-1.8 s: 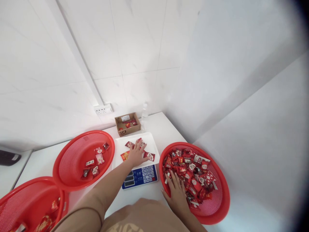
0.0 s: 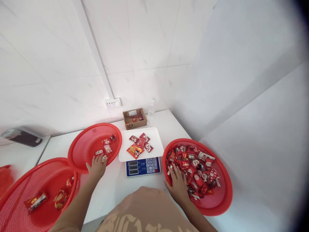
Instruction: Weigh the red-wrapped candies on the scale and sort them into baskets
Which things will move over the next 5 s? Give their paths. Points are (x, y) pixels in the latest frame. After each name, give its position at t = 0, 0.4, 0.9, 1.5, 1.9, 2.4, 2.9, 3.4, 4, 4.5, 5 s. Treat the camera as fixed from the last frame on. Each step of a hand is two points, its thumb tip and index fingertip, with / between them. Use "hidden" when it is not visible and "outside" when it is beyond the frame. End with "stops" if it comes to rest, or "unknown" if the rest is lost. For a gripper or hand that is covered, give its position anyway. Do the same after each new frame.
left hand: (105, 157)/(103, 154) (120, 163)/(120, 155) (141, 163)/(140, 154) (145, 142)/(143, 136) (145, 141)/(144, 135) (151, 145)/(149, 136) (145, 145)/(142, 137) (122, 149)/(118, 142) (100, 164)/(99, 158) (98, 162)/(97, 157) (102, 161)/(104, 156)
right hand: (168, 178)/(168, 167) (167, 179)/(168, 167) (167, 179)/(168, 167) (168, 179)/(168, 167) (168, 179)/(168, 167) (168, 180)/(168, 168) (168, 179)/(168, 168) (167, 179)/(167, 169) (167, 178)/(169, 170) (166, 177)/(170, 171) (145, 155)/(144, 148)

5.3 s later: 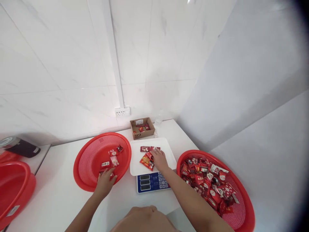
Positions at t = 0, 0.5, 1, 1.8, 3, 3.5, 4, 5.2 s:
red plastic basket: (10, 190) (10, 190) (10, 190) (10, 190) hidden hidden (40, 172) (100, 147)
left hand: (115, 175)/(115, 169) (144, 169)/(146, 166) (145, 171)/(146, 171) (123, 178)/(125, 167) unknown
right hand: (155, 156)/(150, 151) (144, 171)/(142, 163) (144, 175)/(145, 179) (145, 157)/(147, 149) (179, 185)/(181, 175) stops

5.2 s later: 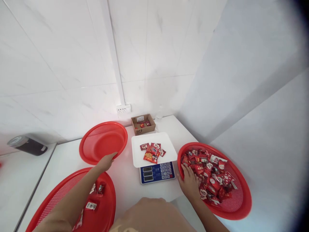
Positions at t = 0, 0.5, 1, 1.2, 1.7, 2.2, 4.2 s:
red and orange snack packet: (151, 155) (151, 155) (153, 154) (153, 153) (121, 140) (109, 160) (109, 160)
pair of red and white candies: (159, 149) (159, 149) (159, 149) (159, 149) (159, 149) (162, 149) (98, 162)
left hand: (112, 159)/(116, 152) (146, 161)/(145, 148) (153, 158)/(155, 149) (150, 154)/(154, 149) (120, 142)/(120, 136) (162, 154)/(164, 147) (139, 177)/(140, 168)
right hand: (180, 174)/(181, 166) (179, 174)/(181, 166) (179, 174)/(181, 167) (179, 174)/(181, 167) (179, 173)/(181, 166) (179, 174)/(181, 166) (201, 180)/(206, 170)

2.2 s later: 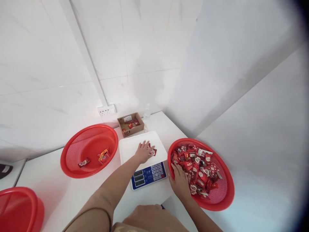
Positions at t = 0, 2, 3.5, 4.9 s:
pair of red and white candies: (152, 150) (78, 178) stops
left hand: (152, 155)/(154, 147) (127, 187)/(129, 176) (128, 190)/(131, 179) (130, 193)/(132, 182)
right hand: (170, 173)/(171, 165) (190, 175)/(194, 165) (192, 172)/(203, 166) unknown

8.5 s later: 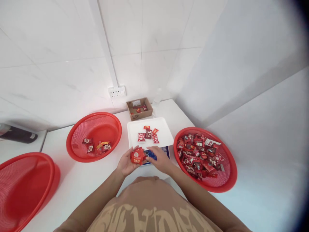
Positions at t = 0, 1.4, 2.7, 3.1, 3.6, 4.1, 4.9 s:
red plastic basket: (22, 192) (22, 192) (22, 192) (22, 192) (22, 192) (33, 189) (94, 144)
red candy with gold print: (138, 155) (148, 143) stops
left hand: (133, 148)/(139, 146) (138, 156)/(140, 152) (120, 154)/(118, 147) (148, 145)/(148, 139) (95, 148)/(87, 142) (80, 159)/(73, 156) (138, 144)/(136, 135)
right hand: (147, 156)/(145, 147) (149, 153)/(147, 156) (181, 163)/(178, 158) stops

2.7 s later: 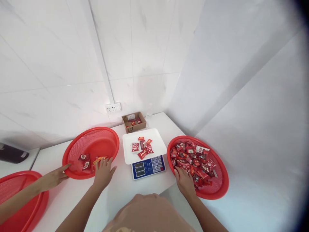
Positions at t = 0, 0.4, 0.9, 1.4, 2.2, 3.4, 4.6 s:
red plastic basket: (14, 201) (14, 201) (14, 201) (27, 202) (91, 156) stops
red and white square candy: (136, 147) (136, 147) (136, 147) (136, 147) (136, 147) (125, 143) (86, 158)
left hand: (116, 166)/(114, 159) (143, 155)/(143, 149) (92, 161)/(84, 155) (75, 174)/(67, 172) (133, 155)/(132, 146) (124, 148)/(126, 142) (148, 147)/(148, 145)

